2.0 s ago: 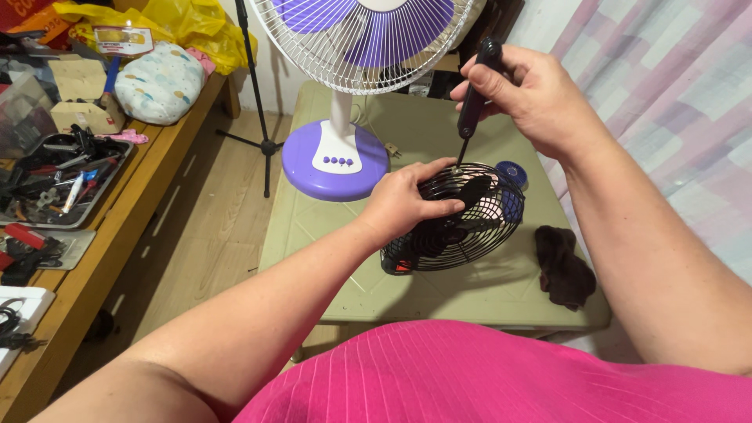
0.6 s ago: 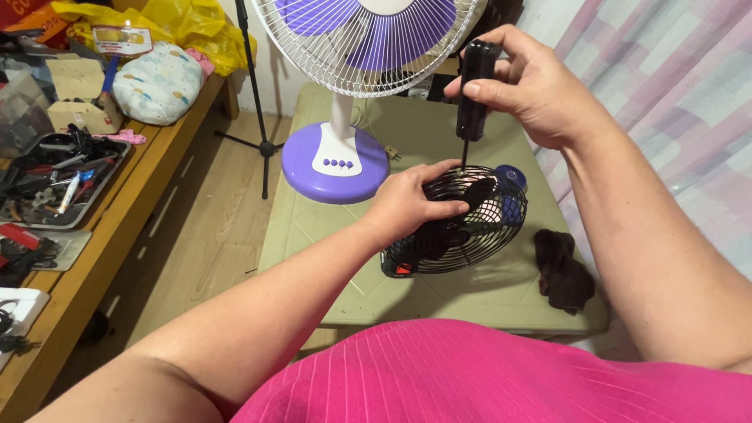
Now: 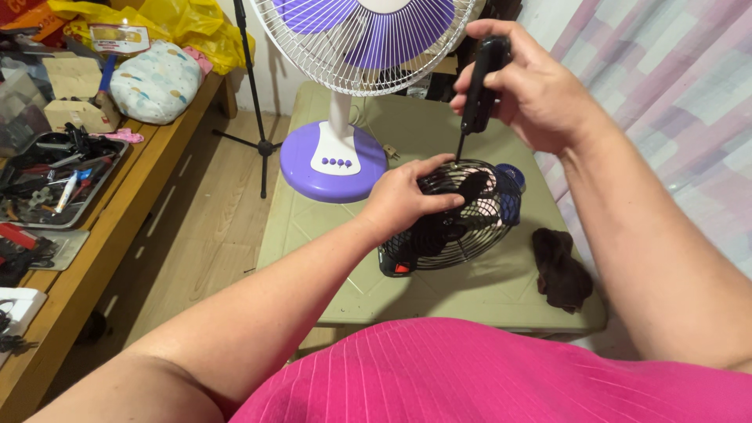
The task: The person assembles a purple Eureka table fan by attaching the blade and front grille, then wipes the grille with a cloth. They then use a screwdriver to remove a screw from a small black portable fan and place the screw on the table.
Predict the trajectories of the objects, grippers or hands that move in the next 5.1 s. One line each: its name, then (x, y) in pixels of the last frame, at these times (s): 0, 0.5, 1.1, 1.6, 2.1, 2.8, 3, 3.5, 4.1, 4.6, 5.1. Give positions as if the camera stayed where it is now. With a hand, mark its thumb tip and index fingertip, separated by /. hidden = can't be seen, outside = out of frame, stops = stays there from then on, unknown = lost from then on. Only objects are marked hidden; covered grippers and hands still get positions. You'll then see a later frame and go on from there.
black-handled screwdriver: (479, 94) (478, 93) (452, 92) (459, 96) (474, 90) (478, 88) (478, 86) (471, 86) (464, 84) (442, 77) (432, 77)
small black portable fan with wire cage: (450, 220) (448, 218) (450, 221) (455, 220) (452, 218) (445, 215) (445, 214) (446, 216) (446, 216) (436, 210) (433, 210)
left hand: (460, 204)/(450, 157) (458, 202)/(446, 156) (460, 204)/(447, 157) (466, 212)/(455, 161) (460, 204)/(457, 158) (455, 197)/(448, 153) (455, 196)/(447, 152) (459, 200)/(453, 156) (461, 173)/(453, 152) (445, 150)/(445, 145) (438, 148)/(439, 145)
right hand: (487, 79)/(471, 29) (463, 87)/(471, 27) (455, 79)/(444, 27) (436, 96)/(446, 41) (468, 84)/(471, 28) (454, 84)/(471, 30) (460, 84)/(479, 27) (467, 79)/(467, 29) (457, 76)/(458, 28) (443, 67)/(438, 24) (432, 61)/(429, 23)

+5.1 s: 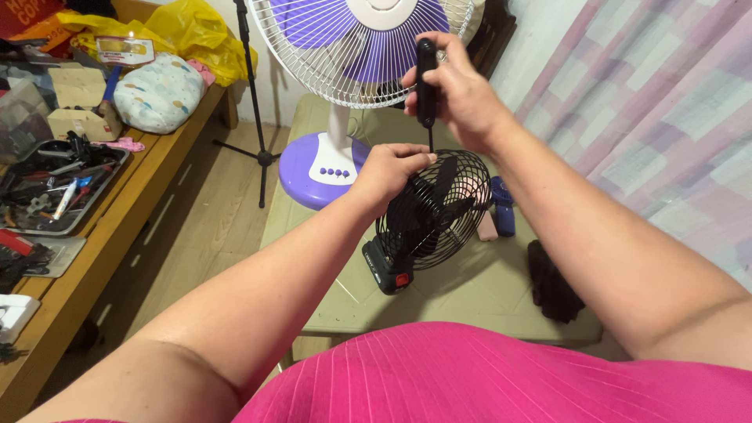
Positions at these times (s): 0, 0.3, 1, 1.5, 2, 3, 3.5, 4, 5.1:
black-handled screwdriver: (427, 90) (409, 92) (401, 96) (405, 95) (397, 102) (392, 98) (393, 97) (391, 99) (398, 98)
left hand: (433, 158)/(434, 155) (424, 156)/(423, 158) (410, 165)/(412, 160) stops
right hand: (427, 75)/(423, 41) (397, 80)/(396, 46) (386, 98)/(382, 47) (405, 85)/(394, 62) (374, 106)/(380, 88) (376, 100)/(372, 67) (392, 93)/(381, 70) (383, 94)/(378, 79) (401, 80)/(385, 49)

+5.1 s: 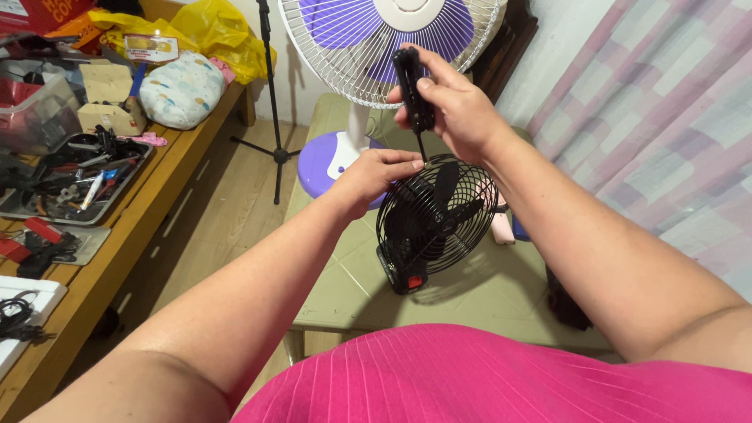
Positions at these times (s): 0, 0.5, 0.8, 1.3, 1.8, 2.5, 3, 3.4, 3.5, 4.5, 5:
right hand: (418, 78)/(403, 48) (411, 96)/(409, 53) (415, 88)/(407, 67) (401, 91)/(409, 52) (406, 95)/(409, 64) (400, 99)/(409, 62) (414, 87)/(401, 70) (407, 82)/(412, 73) (413, 79)/(408, 78) (409, 93)/(402, 71) (399, 92)/(409, 67)

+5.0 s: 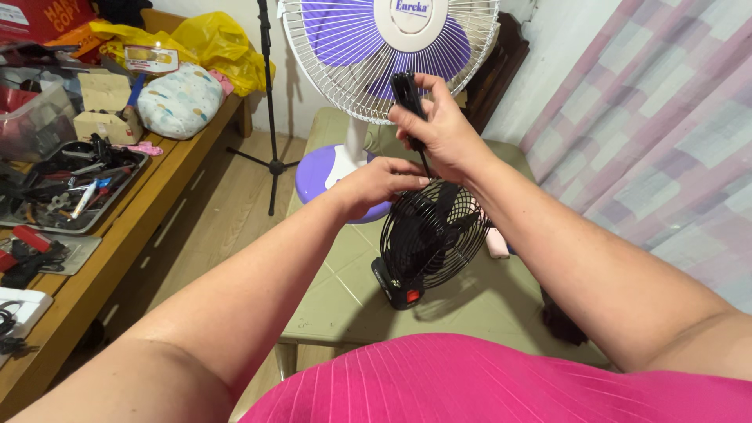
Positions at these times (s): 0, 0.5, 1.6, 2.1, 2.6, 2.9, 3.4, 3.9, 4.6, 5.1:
right hand: (399, 108)/(408, 83) (404, 113)/(399, 87) (396, 116)/(396, 88) (416, 102)/(401, 85) (403, 114)/(403, 93) (402, 114)/(393, 95) (409, 107)/(397, 90) (407, 108)/(405, 89) (421, 107)/(411, 88) (425, 104)/(407, 98)

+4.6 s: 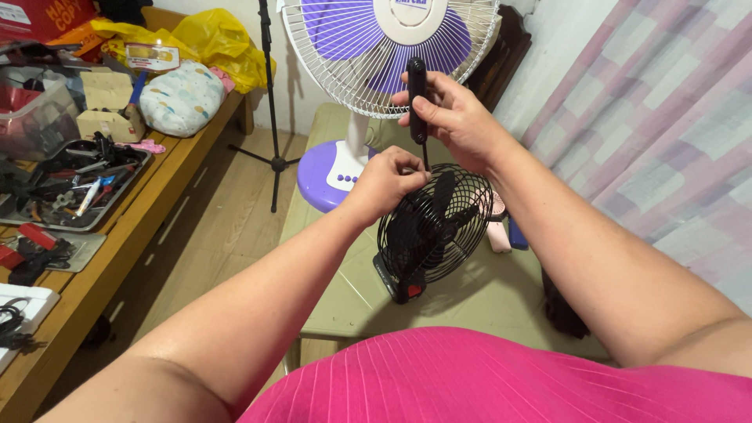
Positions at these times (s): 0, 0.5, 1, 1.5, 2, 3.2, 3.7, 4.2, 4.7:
black-handled screwdriver: (417, 108) (417, 108) (423, 103) (433, 99) (424, 106) (418, 107) (413, 109) (409, 107) (417, 104)
right hand: (417, 101)/(407, 83) (421, 98)/(403, 93) (427, 91)/(410, 80) (438, 85)/(424, 75) (428, 95)/(416, 84) (403, 105)/(413, 83) (399, 109)/(407, 78) (413, 87)/(398, 75) (413, 88)/(405, 63)

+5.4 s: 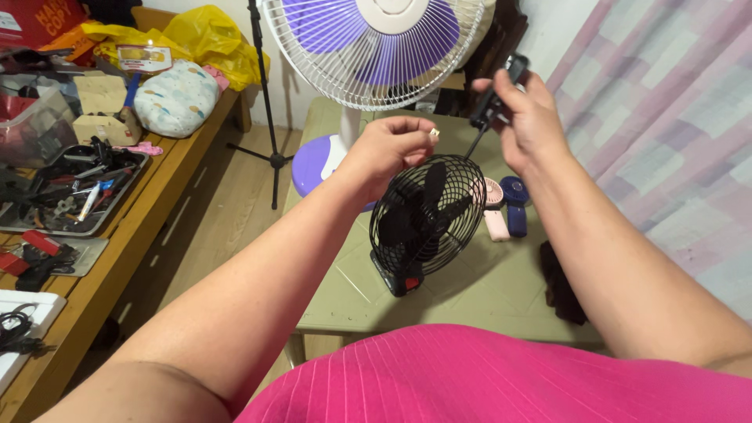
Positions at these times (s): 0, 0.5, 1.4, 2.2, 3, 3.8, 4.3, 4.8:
black-handled screwdriver: (493, 100) (517, 216) (471, 278) stops
small metal screw: (435, 134) (495, 165) (489, 220) (522, 210) (519, 199) (504, 221) (506, 240) (503, 267)
left hand: (436, 137)/(436, 130) (491, 169)/(493, 161) (482, 221)/(486, 220) (516, 208)/(521, 209) (515, 195)/(520, 190) (499, 217)/(500, 211) (492, 224)/(489, 220) (481, 233)/(485, 236)
right hand: (503, 72)/(501, 71) (525, 210)/(520, 211) (482, 282)/(486, 281) (531, 212)/(523, 206) (529, 199)/(521, 199) (512, 216)/(508, 216) (508, 235)/(509, 234) (509, 265)/(507, 263)

